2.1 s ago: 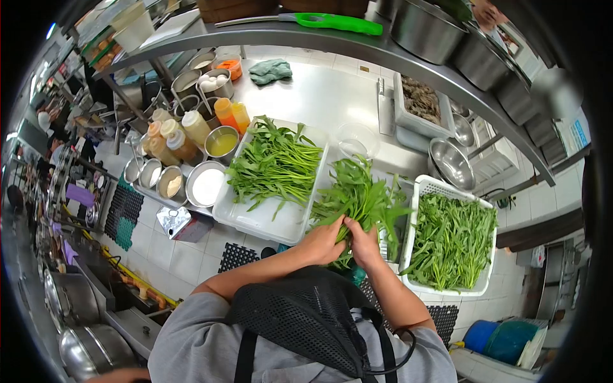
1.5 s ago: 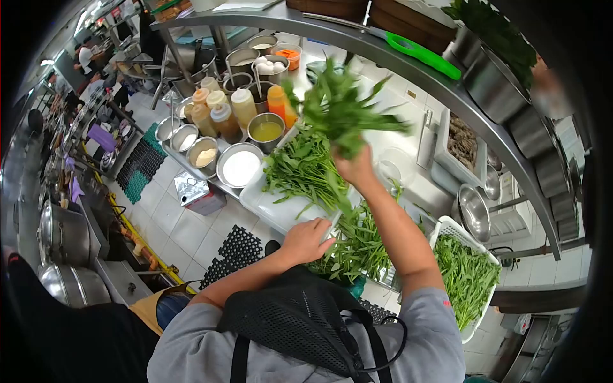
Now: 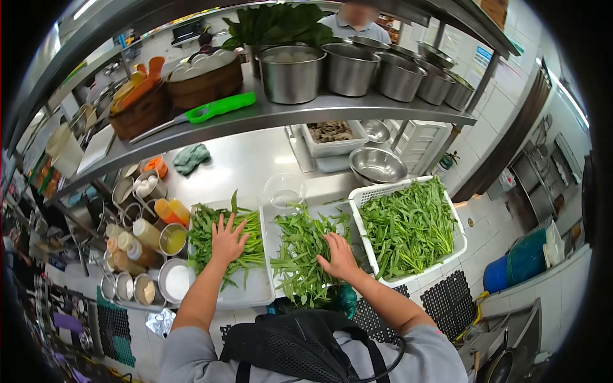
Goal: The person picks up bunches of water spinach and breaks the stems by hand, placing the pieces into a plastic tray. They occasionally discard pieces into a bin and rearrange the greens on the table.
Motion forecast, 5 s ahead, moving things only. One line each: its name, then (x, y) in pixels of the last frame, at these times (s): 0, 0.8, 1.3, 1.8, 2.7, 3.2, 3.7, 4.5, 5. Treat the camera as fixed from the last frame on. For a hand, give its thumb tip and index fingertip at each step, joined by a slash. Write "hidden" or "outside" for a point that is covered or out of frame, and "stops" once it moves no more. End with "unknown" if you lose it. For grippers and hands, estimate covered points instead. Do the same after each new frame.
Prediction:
right hand: (320, 254)/(327, 233) (321, 260)/(330, 243) (324, 261)/(332, 245) stops

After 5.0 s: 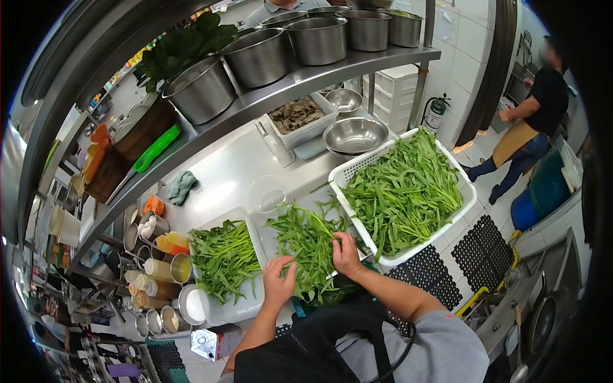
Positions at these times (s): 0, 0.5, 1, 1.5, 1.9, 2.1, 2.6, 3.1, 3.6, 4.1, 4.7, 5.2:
bunch of water spinach stalks: hidden (307, 237) (299, 257) (288, 260) (288, 256) (289, 261) (284, 265) (291, 268) (296, 264) (280, 257) (269, 244) (274, 247)
left hand: (293, 265)/(291, 259) (302, 269)/(301, 265) (291, 258)/(294, 256) (284, 256)/(286, 259) (275, 254)/(276, 263) (284, 254)/(284, 260) (287, 259)/(291, 255) (284, 258)/(290, 254) (295, 267)/(296, 263) (283, 256)/(289, 252) (273, 245)/(284, 240) (278, 249)/(289, 244)
right hand: (335, 241)/(334, 233) (316, 251)/(314, 245) (309, 261)/(307, 260) (304, 269)/(302, 269) (306, 264)/(304, 262) (303, 273)/(301, 268) (304, 277)/(301, 281) (308, 274)/(302, 275) (304, 273)/(303, 274) (302, 269)/(297, 274) (300, 262)/(295, 265) (298, 265)/(295, 268)

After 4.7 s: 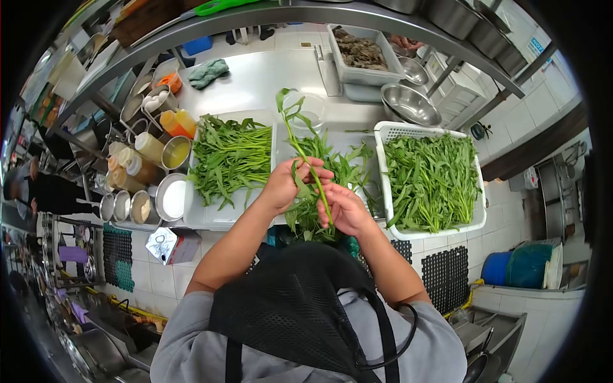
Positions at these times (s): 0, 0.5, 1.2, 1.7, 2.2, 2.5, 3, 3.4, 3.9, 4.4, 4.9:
bunch of water spinach stalks: (305, 158) (309, 163) (322, 166) (292, 161) (289, 159) (302, 161) (302, 192) (299, 183) (306, 188) (309, 191) (301, 194)
left hand: (309, 160)/(320, 161) (314, 167)/(324, 167) (323, 169)/(329, 174) (297, 161)/(305, 168) (294, 159)/(301, 168) (307, 163)/(313, 172) (311, 195)/(317, 201) (309, 191)/(311, 194) (313, 190)/(311, 201) (318, 195)/(320, 201) (309, 194)/(312, 205)
right hand: (329, 191)/(321, 193) (324, 193)/(319, 196) (329, 196)/(325, 202) (311, 195)/(307, 200) (312, 199)/(307, 201) (320, 199)/(316, 203) (323, 212)/(321, 218) (336, 233)/(332, 233) (328, 209)/(331, 208) (322, 211)/(327, 201) (343, 202)/(349, 203)

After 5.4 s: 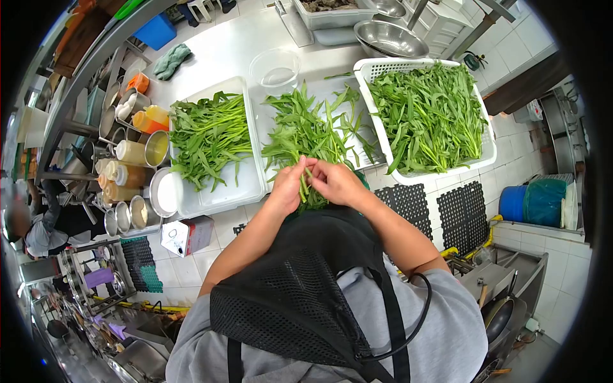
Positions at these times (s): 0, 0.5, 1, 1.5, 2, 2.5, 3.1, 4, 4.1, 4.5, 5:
bunch of water spinach stalks: (292, 155) (278, 153) (274, 152) (276, 151) (275, 152) (286, 133) (277, 129) (218, 123) (229, 124) (276, 129) (281, 123)
leafy water spinach stalk: hidden hidden (338, 134) (334, 109) (338, 115) (316, 134) hidden hidden hidden hidden hidden
long water spinach stalk: hidden hidden hidden hidden hidden hidden (317, 161) (334, 120) (331, 121) (303, 136) hidden
left hand: (300, 154)/(311, 164) (281, 148)/(292, 162) (275, 147)/(281, 165) (277, 148)/(283, 164) (278, 146)/(285, 162) (285, 140)/(298, 144) (283, 131)/(293, 133) (240, 112)/(248, 105) (250, 116)/(258, 110) (292, 130)/(301, 131) (295, 132)/(301, 135)
right hand: (314, 172)/(320, 172) (331, 146)/(339, 146) (334, 149)/(345, 144) (341, 123)/(343, 115) (355, 115)/(348, 107) (328, 149)/(321, 139) (316, 170)/(312, 165) (335, 137)/(333, 136) (333, 136)/(332, 136) (312, 149)/(312, 151) (307, 150)/(306, 152)

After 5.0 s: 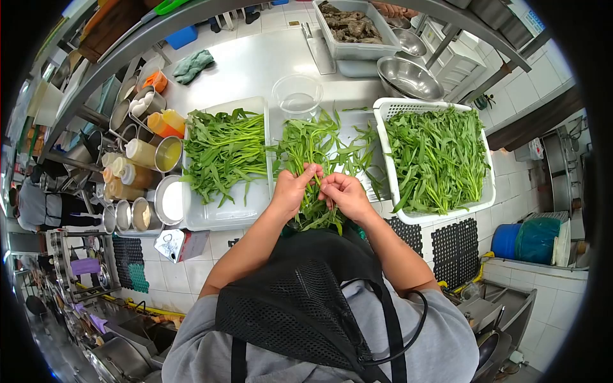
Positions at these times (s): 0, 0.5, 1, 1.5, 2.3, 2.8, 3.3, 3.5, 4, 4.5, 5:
bunch of water spinach stalks: (301, 153) (295, 165) (288, 167) (276, 177) (303, 163) (296, 167) (291, 170) (283, 167) (272, 172) (266, 176) (268, 163)
left hand: (314, 164)/(318, 167) (308, 178)/(310, 180) (300, 185)/(304, 183) (287, 184)/(289, 195) (322, 175)/(324, 176) (310, 176)/(312, 177) (310, 187)/(313, 185) (298, 181)/(302, 178) (274, 173)/(279, 193) (273, 177)/(284, 189) (291, 164)/(300, 162)
right hand: (322, 183)/(321, 184) (317, 195)/(314, 198) (327, 215)/(327, 218) (332, 190)/(340, 192) (324, 204)/(323, 203) (320, 202)/(313, 210) (323, 194)/(317, 198) (323, 211)/(319, 213) (358, 152)/(369, 147) (354, 146)/(359, 145) (324, 145)/(328, 141)

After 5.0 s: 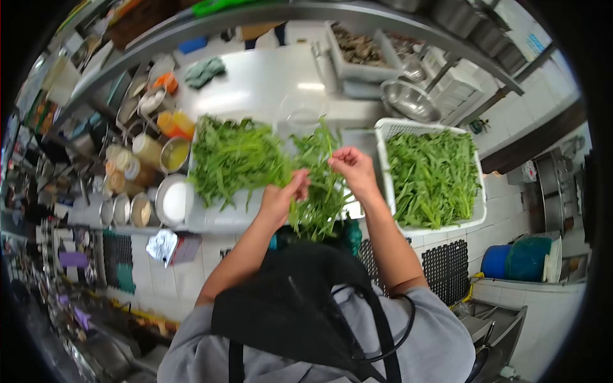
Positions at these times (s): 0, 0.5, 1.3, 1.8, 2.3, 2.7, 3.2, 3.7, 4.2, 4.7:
bunch of water spinach stalks: (276, 170) (282, 169) (289, 173) (287, 176) (302, 182) (301, 175) (297, 183) (254, 179) (229, 185) (237, 185)
thin water spinach stalk: (328, 148) (307, 174) (307, 186) (317, 181) hidden hidden hidden hidden hidden hidden
left hand: (298, 173)/(306, 172) (301, 174)/(303, 175) (303, 180)/(308, 178) (301, 183)/(308, 184) (314, 191)/(318, 192) (312, 185)/(315, 185) (310, 185)/(317, 184) (259, 177)/(266, 189) (234, 179)/(242, 196) (245, 178)/(251, 195)
right hand: (329, 158)/(333, 154) (321, 174)/(319, 170) (318, 200)/(315, 203) (333, 206)/(327, 207) (320, 205)/(319, 207) (318, 208)/(316, 211) (337, 200)/(335, 203) (332, 221)/(333, 216) (336, 162)/(337, 149) (363, 152)/(362, 146)

